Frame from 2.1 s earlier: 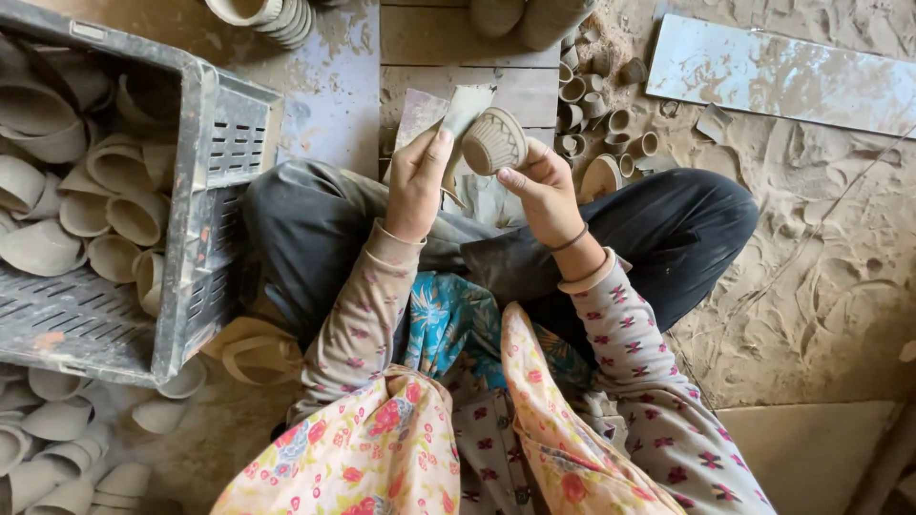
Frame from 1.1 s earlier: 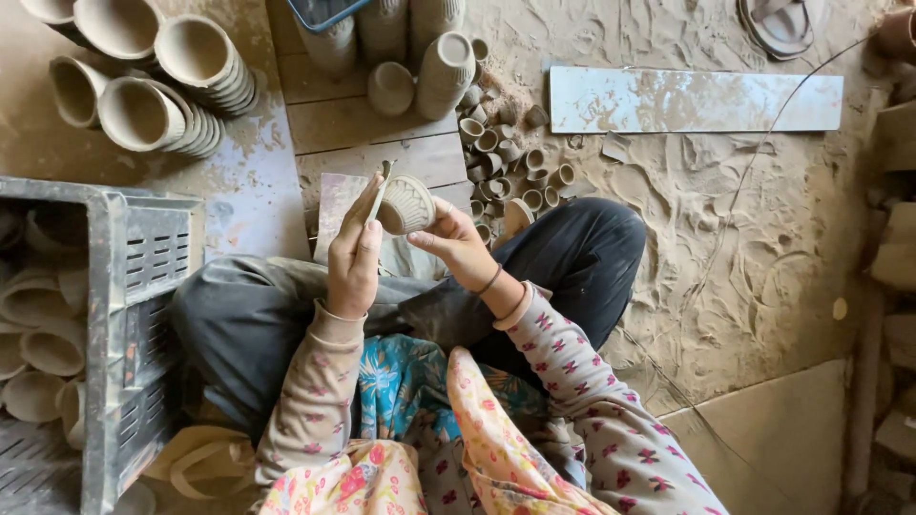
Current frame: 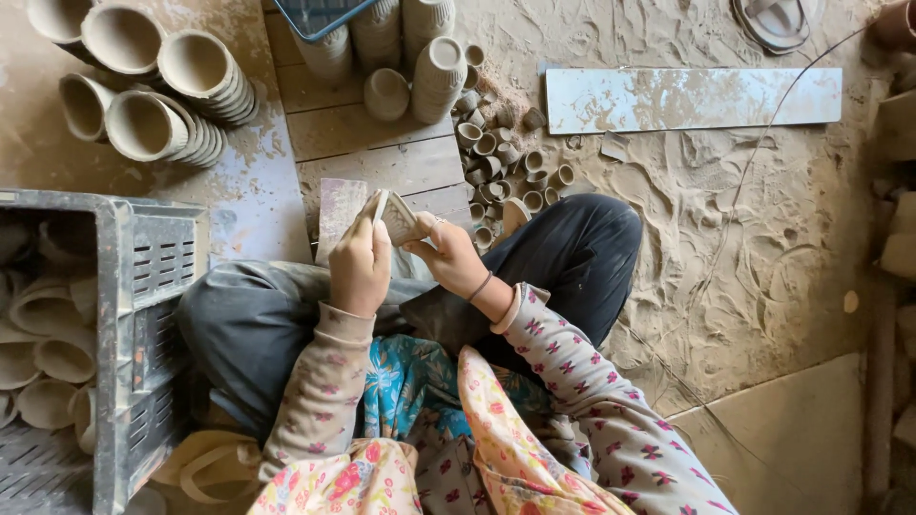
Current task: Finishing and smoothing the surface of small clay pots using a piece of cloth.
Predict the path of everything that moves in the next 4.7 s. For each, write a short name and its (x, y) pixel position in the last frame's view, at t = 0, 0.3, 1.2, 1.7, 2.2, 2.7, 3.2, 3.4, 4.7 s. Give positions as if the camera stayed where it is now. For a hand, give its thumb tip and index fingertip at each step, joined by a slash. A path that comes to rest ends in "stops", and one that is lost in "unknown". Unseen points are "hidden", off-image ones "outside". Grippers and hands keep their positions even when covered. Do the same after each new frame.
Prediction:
small ribbed clay pot: (399, 219) (396, 221) (417, 221) (401, 227) (391, 220) (415, 220) (390, 219) (405, 210) (423, 205)
pale sanding cloth: (379, 206) (369, 208) (403, 204) (378, 205) (366, 205) (401, 202) (367, 205) (385, 198) (400, 203)
left hand: (380, 223)/(381, 206) (363, 218)/(376, 231) (404, 228)/(394, 195) (375, 215)/(377, 208) (360, 214)/(367, 236) (405, 225)/(399, 194) (356, 216)/(376, 215) (380, 222)/(384, 209) (408, 224)/(399, 184)
right hand: (406, 248)/(415, 237) (407, 249)/(403, 230) (408, 242)/(409, 234) (404, 253)/(400, 242) (399, 249)/(400, 231) (416, 240)/(414, 220) (398, 252)/(393, 228) (404, 243)/(405, 227) (424, 226)/(419, 208)

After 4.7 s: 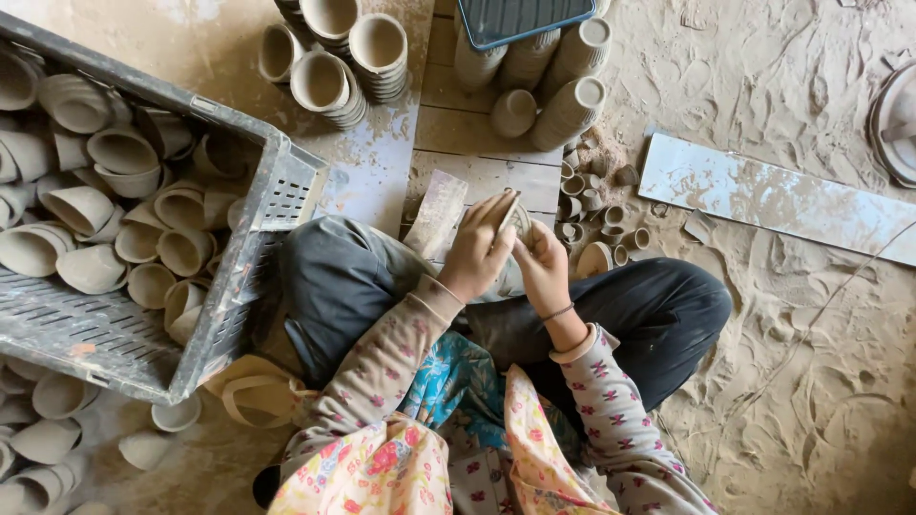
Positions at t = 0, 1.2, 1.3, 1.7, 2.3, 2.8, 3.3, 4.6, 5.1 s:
small ribbed clay pot: (520, 222) (510, 248) (502, 244) (500, 243) (491, 229) (532, 236) (504, 220) stops
pale sanding cloth: (508, 212) (497, 208) (486, 196) (489, 198) (476, 200) (522, 233) (477, 213) (474, 216) (485, 201)
left hand: (509, 232)/(513, 195) (500, 226)/(504, 183) (485, 213)/(486, 171) (493, 221)/(495, 176) (475, 204)/(495, 212) (516, 258)/(523, 212) (475, 213)/(502, 223) (480, 237)/(494, 230) (479, 225)/(489, 188)
right hand: (514, 240)/(515, 223) (494, 259)/(490, 235) (486, 264)/(486, 245) (491, 258)/(488, 234) (495, 254)/(496, 225) (506, 247)/(511, 231) (501, 248)/(505, 227) (487, 257)/(495, 227) (498, 248)/(499, 221)

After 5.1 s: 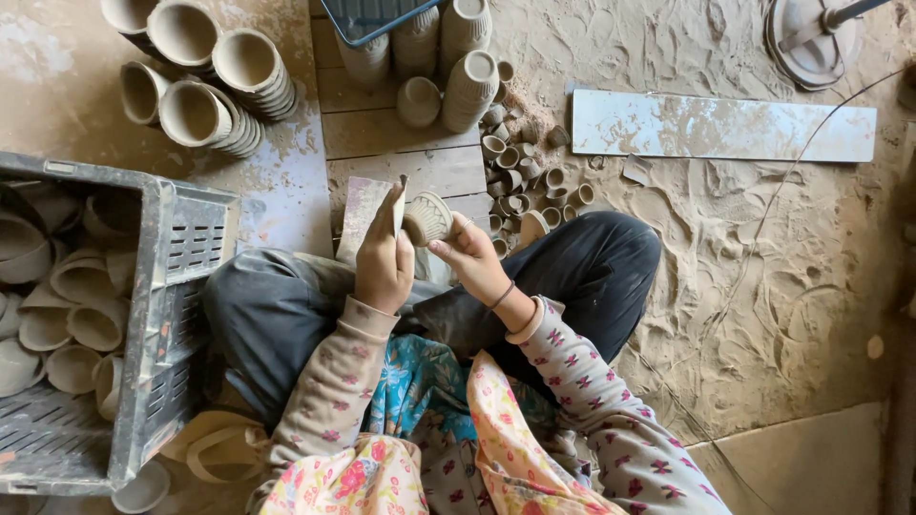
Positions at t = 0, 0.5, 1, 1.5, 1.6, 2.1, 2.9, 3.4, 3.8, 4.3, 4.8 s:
small ribbed clay pot: (426, 219) (426, 223) (415, 233) (432, 228) (419, 225) (431, 222) (425, 224) (439, 216) (440, 217) (433, 223) (474, 223)
pale sanding cloth: (399, 205) (405, 199) (394, 203) (416, 207) (393, 206) (415, 207) (398, 199) (416, 199) (414, 202) (412, 209) (430, 222)
left hand: (399, 230)/(400, 190) (404, 223)/(409, 233) (386, 217)/(394, 243) (420, 235)/(416, 198) (392, 221)/(404, 237) (412, 232)/(411, 195) (389, 222)/(406, 237) (407, 220)/(412, 233) (410, 229)/(418, 247) (403, 218)/(422, 232) (431, 244)/(434, 205)
right hand: (431, 246)/(427, 218) (428, 253)/(428, 236) (422, 248)/(411, 230) (432, 246)/(426, 230) (429, 249)/(424, 224) (430, 249)/(424, 234) (429, 243)/(420, 227) (442, 248)/(437, 223) (449, 236)/(441, 210) (443, 254)/(438, 233) (450, 249)/(445, 227)

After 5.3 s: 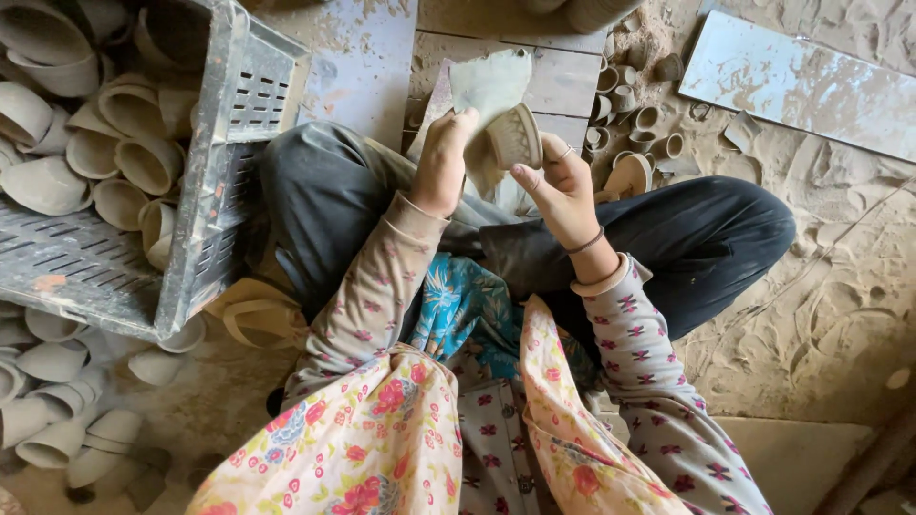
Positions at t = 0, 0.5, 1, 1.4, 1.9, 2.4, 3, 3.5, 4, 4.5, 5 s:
small ribbed clay pot: (514, 139) (529, 137) (553, 142) (564, 130) (583, 127) (579, 119) (551, 137) (562, 124) (577, 118) (556, 20) outside
pale sanding cloth: (487, 92) (519, 95) (465, 97) (505, 101) (546, 128) (555, 133) (535, 100) (515, 92) (473, 79) (412, 56) (444, 52)
left hand: (467, 113)/(482, 133) (508, 111)/(513, 107) (448, 102)/(450, 131) (493, 130)/(509, 81) (544, 169)/(551, 112) (548, 170)/(554, 120) (533, 141)/(536, 96) (505, 117)/(495, 132) (470, 103)/(470, 97) (404, 87)/(428, 104) (438, 72)/(451, 104)
right hand: (513, 173)/(516, 134) (534, 162)/(531, 138) (588, 134)/(554, 116) (590, 129)/(562, 109) (598, 118)/(555, 110) (601, 115)/(558, 107) (576, 125)/(545, 115) (592, 116)/(556, 114) (612, 115)/(558, 118) (582, 28)/(565, 14) outside

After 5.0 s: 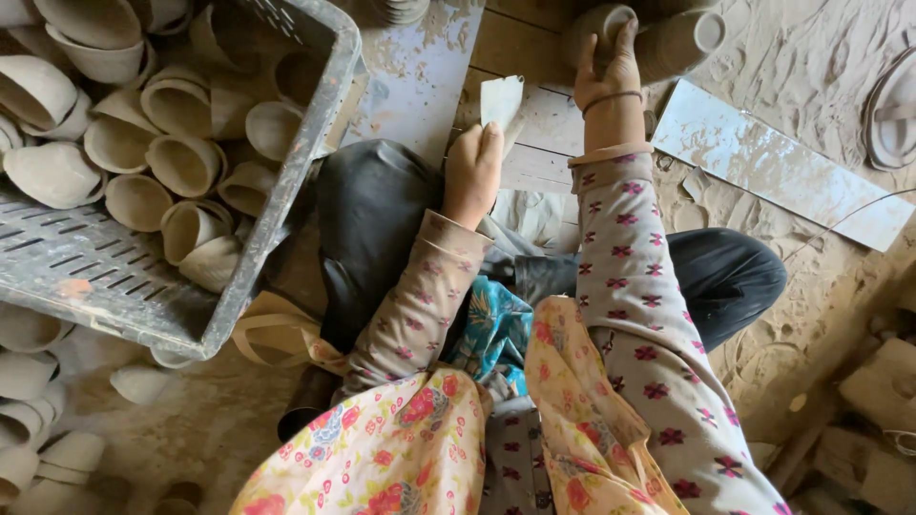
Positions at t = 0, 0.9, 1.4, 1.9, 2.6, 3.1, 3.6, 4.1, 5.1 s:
pale sanding cloth: (499, 104) (506, 86) (481, 96) (472, 126) (461, 167) (514, 136) (536, 120) (459, 74) (465, 117)
short stack of nested clay pots: hidden hidden hidden (157, 107) (151, 127) (155, 131) (46, 151) (539, 153) (526, 176)
left hand: (493, 121)/(493, 151) (501, 106)/(508, 128) (438, 93)/(457, 108) (189, 118)/(237, 126) (148, 348)/(197, 336) (234, 313)/(265, 305) (399, 93)/(429, 91) (429, 78)/(454, 72) (437, 109)/(457, 102)
right hand: (638, 14)/(612, 14) outside/(602, 4) (104, 141)/(122, 97) (208, 173)/(118, 50) (216, 162)/(142, 70) (219, 155)/(153, 94) (127, 93)/(131, 100) (573, 110)/(556, 58) (506, 172)/(555, 111)

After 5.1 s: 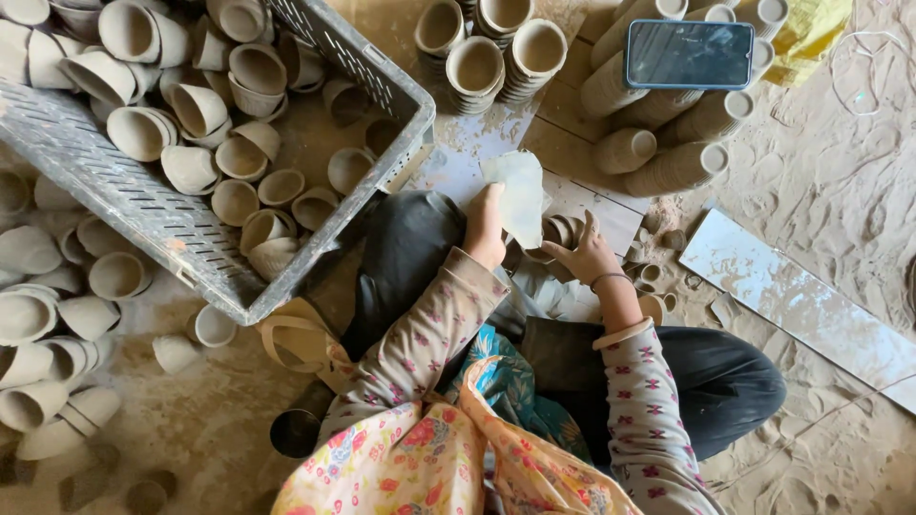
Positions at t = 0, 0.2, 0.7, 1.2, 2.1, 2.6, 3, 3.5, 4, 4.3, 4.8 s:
pale sanding cloth: (517, 195) (512, 195) (506, 194) (503, 194) (534, 213) (612, 273) (616, 285) (596, 270) (592, 286) (600, 303) (581, 292)
short stack of nested clay pots: (554, 236) (539, 250) stops
small clay pot: hidden hidden (567, 289) (559, 281) (575, 267) (586, 272) (595, 275) (604, 279) (586, 282) (576, 284) (558, 288)
left hand: (496, 185)/(512, 184) (496, 185)/(512, 183) (490, 186)/(509, 184) (484, 183)/(500, 183) (521, 202)/(529, 219) (579, 286)/(616, 265) (574, 293)/(621, 287) (578, 308)/(605, 268) (586, 326)/(602, 270) (602, 337)/(618, 285) (581, 334)/(591, 315)
right hand: (543, 247)/(593, 209) (551, 252)/(607, 218) (596, 253)/(555, 268) (592, 281)/(555, 256) (614, 257)/(574, 248) (633, 270)/(603, 241) (604, 271)/(594, 249) (620, 265)/(591, 249) (593, 273)/(573, 261) (548, 291)/(559, 263) (550, 287)/(541, 278)

